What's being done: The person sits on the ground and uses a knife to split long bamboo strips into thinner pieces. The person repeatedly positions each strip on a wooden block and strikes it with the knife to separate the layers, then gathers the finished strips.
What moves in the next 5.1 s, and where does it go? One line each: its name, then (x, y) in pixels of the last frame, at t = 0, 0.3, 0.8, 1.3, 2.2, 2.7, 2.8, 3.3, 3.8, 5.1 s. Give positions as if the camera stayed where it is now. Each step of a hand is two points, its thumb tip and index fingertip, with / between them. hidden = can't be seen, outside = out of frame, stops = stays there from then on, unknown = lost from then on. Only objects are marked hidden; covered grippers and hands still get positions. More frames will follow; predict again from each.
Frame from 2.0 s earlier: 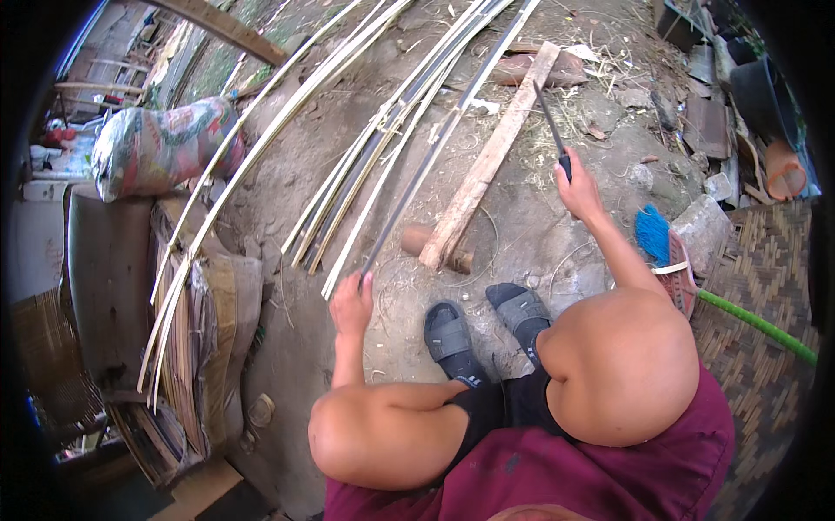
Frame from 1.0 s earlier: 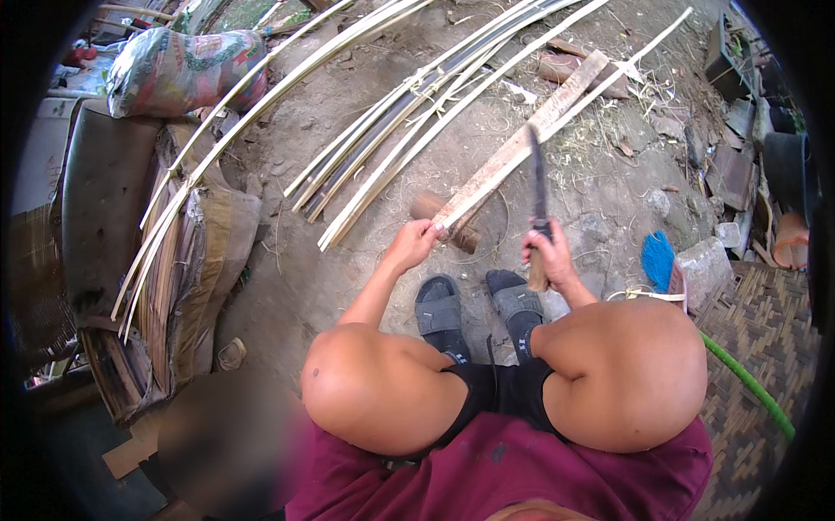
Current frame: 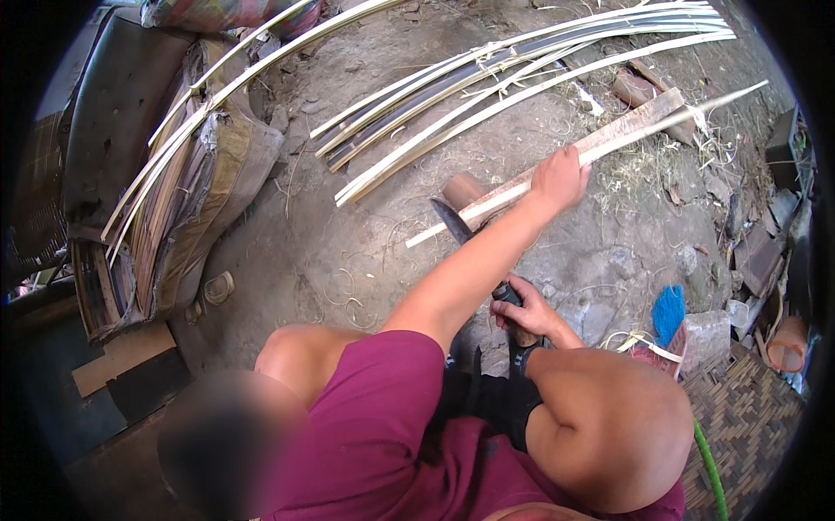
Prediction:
knife with black and wooden handle: (465, 237) (519, 199) (461, 248) (493, 217) (444, 268) (556, 228) (550, 224) (594, 194) (507, 236) (568, 195)
long bamboo strip with dark back: (587, 156) (586, 158) (595, 146) (588, 150) (587, 144) (601, 153) (593, 149) (570, 172) (567, 175) (485, 206)
left hand: (579, 173)/(571, 168) (580, 156)/(577, 158) (584, 149)/(581, 153) (580, 150)/(579, 152) (580, 148)/(579, 153) (450, 173)/(445, 173) (435, 222)/(411, 220) (397, 256)/(393, 272) (415, 238)/(409, 253) (393, 256)/(389, 270)
right hand: (498, 301)/(491, 283) (525, 262)/(523, 254) (507, 288)/(504, 280) (526, 265)/(522, 257) (495, 298)/(494, 302) (546, 254)/(551, 246) (555, 262)/(569, 239) (585, 225)/(593, 211) (537, 251)/(541, 230) (572, 225)/(578, 211)

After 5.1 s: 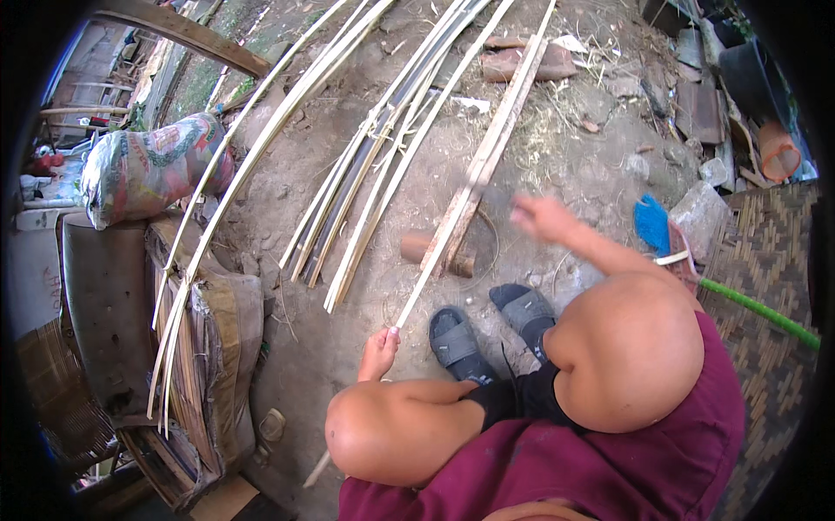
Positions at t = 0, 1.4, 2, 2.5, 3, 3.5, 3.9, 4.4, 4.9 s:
knife with black and wooden handle: (498, 195) (454, 272) (466, 270) (461, 267) (512, 187) (489, 213) (498, 200) (504, 198) (524, 174)
long bamboo strip with dark back: (437, 250) (403, 309) (424, 281) (419, 285) (409, 303) (415, 309) (412, 325) (389, 323) (338, 372)
left hand: (394, 330)/(398, 344) (418, 296)/(421, 303) (432, 274)/(424, 279) (423, 285)/(425, 306) (400, 327)/(405, 344) (414, 322)/(419, 339) (413, 319)/(417, 333) (388, 330)/(392, 340) (362, 347)/(360, 359)
right hand: (516, 217)/(516, 202) (497, 282)/(490, 266) (498, 286)/(488, 264) (493, 274)/(487, 253) (527, 211)/(530, 195) (517, 240)/(514, 221) (521, 224)/(518, 204) (525, 219)/(522, 200) (525, 198)/(528, 174)

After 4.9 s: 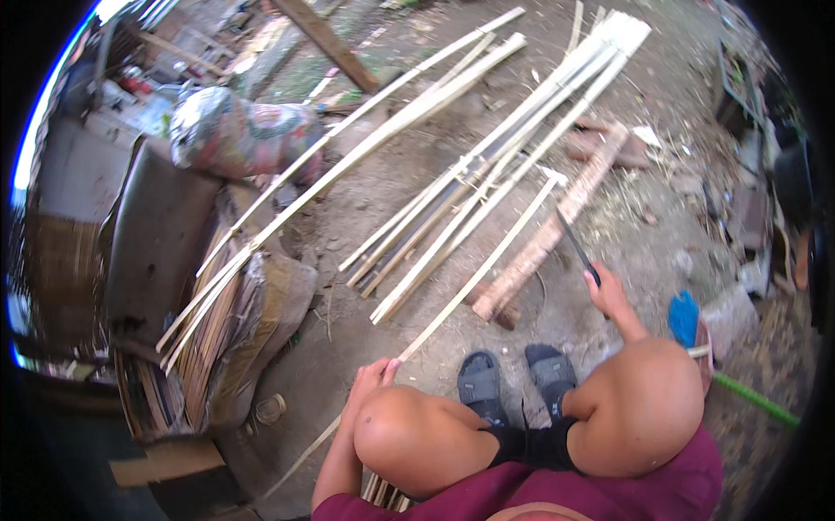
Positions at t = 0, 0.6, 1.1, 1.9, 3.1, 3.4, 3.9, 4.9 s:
knife with black and wooden handle: (579, 250) (578, 254) (581, 256) (583, 248) (553, 294) (550, 313) (500, 299) (459, 378)
long bamboo strip with dark back: (407, 352) (351, 336) (384, 298) (350, 315) (365, 321) stops
long pale bamboo strip: hidden hidden hidden hidden (484, 180) (475, 141) (559, 219) (563, 213)
left hand: (397, 362)/(389, 373) (345, 344)/(343, 349) (390, 289)/(383, 295) (349, 317)/(345, 321) (454, 222)/(451, 224) (455, 174)/(457, 182) (554, 221)/(551, 224) (559, 215)/(558, 222)
right hand: (576, 272)/(583, 251) (587, 277)/(592, 261) (587, 277)/(591, 263) (589, 273)/(593, 259) (548, 302)/(548, 295) (539, 321)/(545, 310) (540, 340)/(536, 331) (521, 373)/(520, 372)

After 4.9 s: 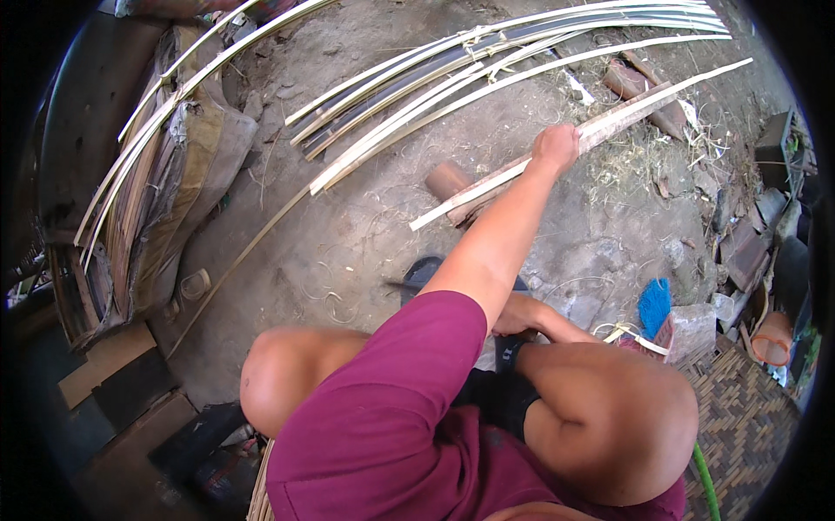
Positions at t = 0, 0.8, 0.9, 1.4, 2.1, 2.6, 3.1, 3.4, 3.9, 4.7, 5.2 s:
knife with black and wooden handle: (407, 287) (397, 303) (396, 306) (478, 185) (578, 197) (649, 166) (544, 195) (574, 187) (505, 209) (506, 209) (546, 190)
long pale bamboo strip: (581, 135) (571, 135) (581, 137) (568, 133) (596, 137) (566, 145) (551, 165) (548, 163) (535, 167) (498, 180) (484, 189)
left hand: (575, 135)/(570, 141) (576, 140)/(565, 137) (579, 141)/(568, 137) (568, 139)/(563, 140) (431, 220)/(410, 225) (418, 235)/(410, 240) (431, 229)/(432, 243) (408, 244)/(404, 259) (378, 254)/(372, 269) (413, 233)/(403, 235) (401, 238)/(392, 262)
right hand: (482, 301)/(478, 296) (487, 301)/(488, 306) (478, 317)/(481, 322) (494, 263)/(490, 266) (567, 242)/(579, 226) (643, 190)/(649, 188) (547, 234)/(557, 219) (567, 220)/(574, 210) (548, 225)/(555, 209) (545, 237)/(553, 220) (548, 225)/(557, 213)

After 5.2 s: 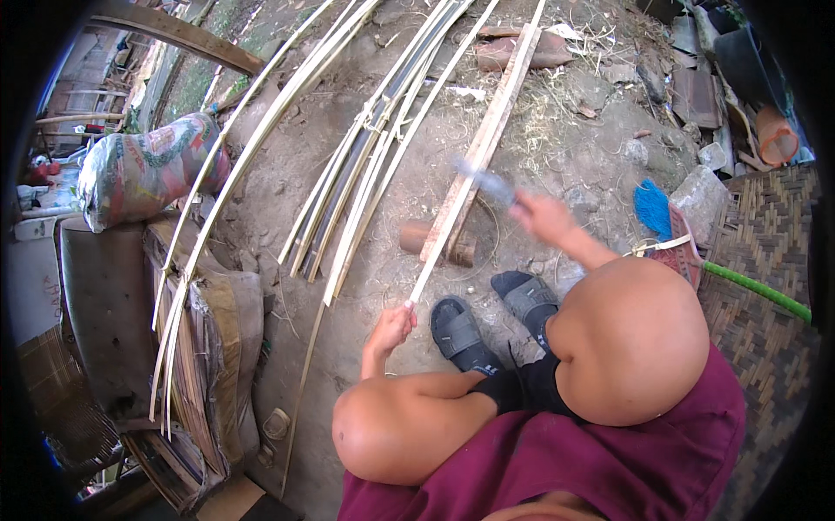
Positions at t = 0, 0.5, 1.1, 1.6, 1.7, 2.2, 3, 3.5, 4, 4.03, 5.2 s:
knife with black and wooden handle: (496, 186) (484, 202) (545, 120) (576, 112) (533, 124) (525, 143) (481, 217) (508, 169) (518, 157) (510, 172) (460, 244)
long pale bamboo strip: (451, 219) (459, 207) (449, 232) (417, 231) (424, 230) (440, 229) (440, 244) (429, 266) (427, 272) (430, 270) (423, 271)
left hand: (411, 295)/(416, 318) (408, 291)/(414, 307) (399, 312)/(401, 326) (394, 311)/(398, 324) (395, 305)/(402, 321) (410, 291)/(415, 313) (415, 297)/(421, 316) (405, 318)/(407, 335) (411, 296)/(415, 310) (414, 293)/(419, 306) (413, 281)/(420, 301)
right hand: (515, 212)/(518, 197) (511, 216)/(511, 199) (542, 159)/(548, 151) (575, 127)/(579, 121) (554, 141)/(558, 133) (535, 174)/(537, 161) (516, 212)/(515, 197) (529, 191)/(528, 177) (529, 196)/(529, 183) (527, 205)/(526, 191) (499, 241)/(498, 223)

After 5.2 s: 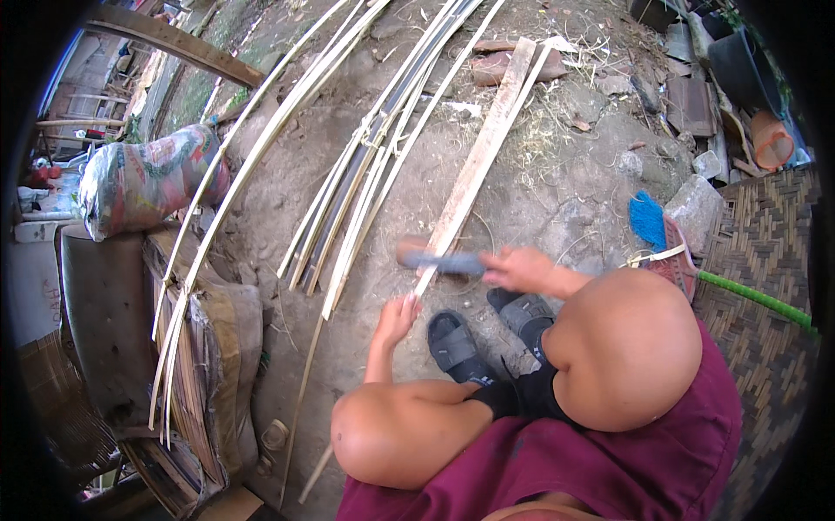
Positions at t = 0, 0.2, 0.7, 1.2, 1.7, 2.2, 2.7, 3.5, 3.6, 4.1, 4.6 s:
knife with black and wooden handle: (457, 263) (502, 191) (486, 223) (535, 156) (514, 158) (484, 218) (480, 232) (456, 283) (452, 280) (507, 191) (512, 185)
long pale bamboo strip: (420, 289) (422, 292) (413, 303) (406, 312) (416, 318) (417, 301) (407, 315) (418, 297) (411, 306) (418, 314) (392, 341)
left hand: (411, 299)/(417, 319) (416, 301)/(420, 321) (409, 310)/(412, 321) (409, 314)/(405, 320) (420, 309)/(423, 322) (418, 294)/(422, 314) (408, 311)/(413, 322) (426, 289)/(421, 294) (417, 298)/(413, 304) (426, 303)/(430, 315) (395, 336)/(401, 350)
right hand: (495, 260)/(494, 243) (518, 218)/(519, 205) (515, 227)/(515, 214) (549, 187)/(554, 177) (528, 188)/(533, 181) (501, 248)/(500, 232) (512, 230)/(513, 215) (492, 288)/(488, 268) (486, 285)/(483, 265) (522, 215)/(525, 203) (533, 208)/(536, 196)

